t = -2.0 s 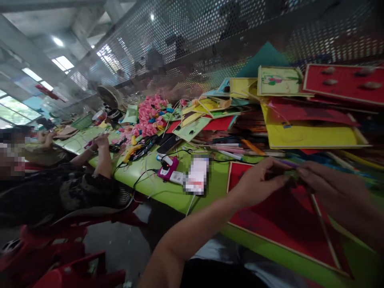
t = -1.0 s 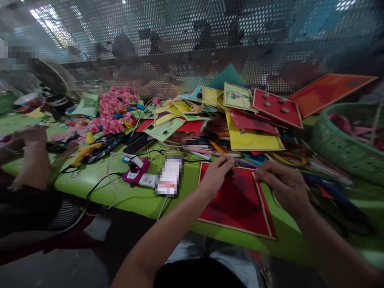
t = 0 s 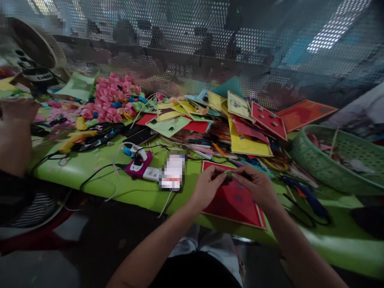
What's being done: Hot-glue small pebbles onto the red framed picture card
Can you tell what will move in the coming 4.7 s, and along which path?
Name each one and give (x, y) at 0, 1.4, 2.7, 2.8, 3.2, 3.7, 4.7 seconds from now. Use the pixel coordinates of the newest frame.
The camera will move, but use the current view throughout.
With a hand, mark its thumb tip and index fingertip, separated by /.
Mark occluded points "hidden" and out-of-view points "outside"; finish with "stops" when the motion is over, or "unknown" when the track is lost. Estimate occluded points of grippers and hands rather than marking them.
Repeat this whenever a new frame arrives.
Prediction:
small green pebble: (229, 174) (218, 176) (217, 180) (217, 180) (222, 185) stops
left hand: (233, 173)/(226, 174) (214, 175)/(217, 172) (217, 179)/(220, 174) (219, 181)/(219, 173) (221, 183)/(219, 167) (194, 167)/(199, 166) (218, 189)/(223, 181)
right hand: (232, 175)/(232, 176) (220, 175)/(223, 179) (223, 183)/(222, 182) (222, 185)/(221, 183) (223, 188)/(218, 181) (221, 189)/(220, 185) (303, 197)/(303, 194)

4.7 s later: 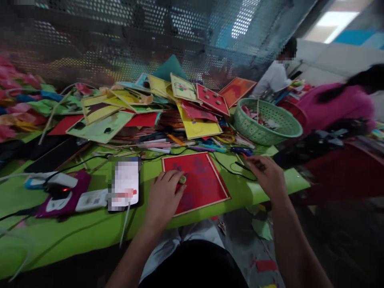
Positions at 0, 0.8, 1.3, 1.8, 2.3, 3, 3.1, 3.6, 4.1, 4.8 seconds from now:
small green pebble: (182, 180) (180, 184) (179, 186) (167, 176) stops
blue hot glue gun: (244, 152) (271, 148) (243, 165) (226, 173) (209, 177) stops
left hand: (181, 185)/(184, 174) (174, 183)/(176, 184) (176, 191)/(178, 186) (165, 179)/(168, 170) stops
right hand: (247, 163)/(246, 160) (265, 163)/(264, 163) (239, 179)/(235, 175) (222, 183)/(221, 185) (206, 191)/(217, 198) (205, 189)/(208, 189) (204, 189)/(207, 188) (204, 188)/(208, 189) (203, 189)/(205, 187) (205, 187)/(205, 182)

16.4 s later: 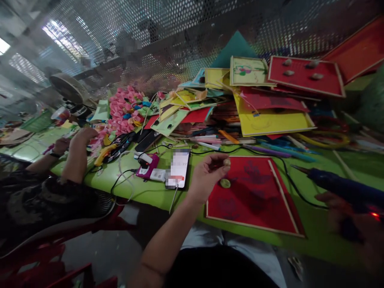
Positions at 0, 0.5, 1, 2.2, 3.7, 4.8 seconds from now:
blue hot glue gun: hidden hidden (303, 178) (283, 177) (283, 179) (284, 180)
left hand: (231, 168)/(226, 157) (227, 168)/(224, 159) (223, 169)/(222, 163) (222, 170)/(220, 164) stops

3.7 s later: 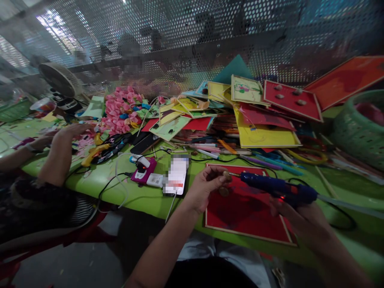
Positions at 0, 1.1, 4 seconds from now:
blue hot glue gun: (280, 189) (280, 190) outside
left hand: (228, 178)/(223, 173) (228, 178)/(222, 172) (259, 187)/(252, 185)
right hand: (269, 197)/(277, 210) (270, 198)/(277, 213) (372, 237)/(348, 243)

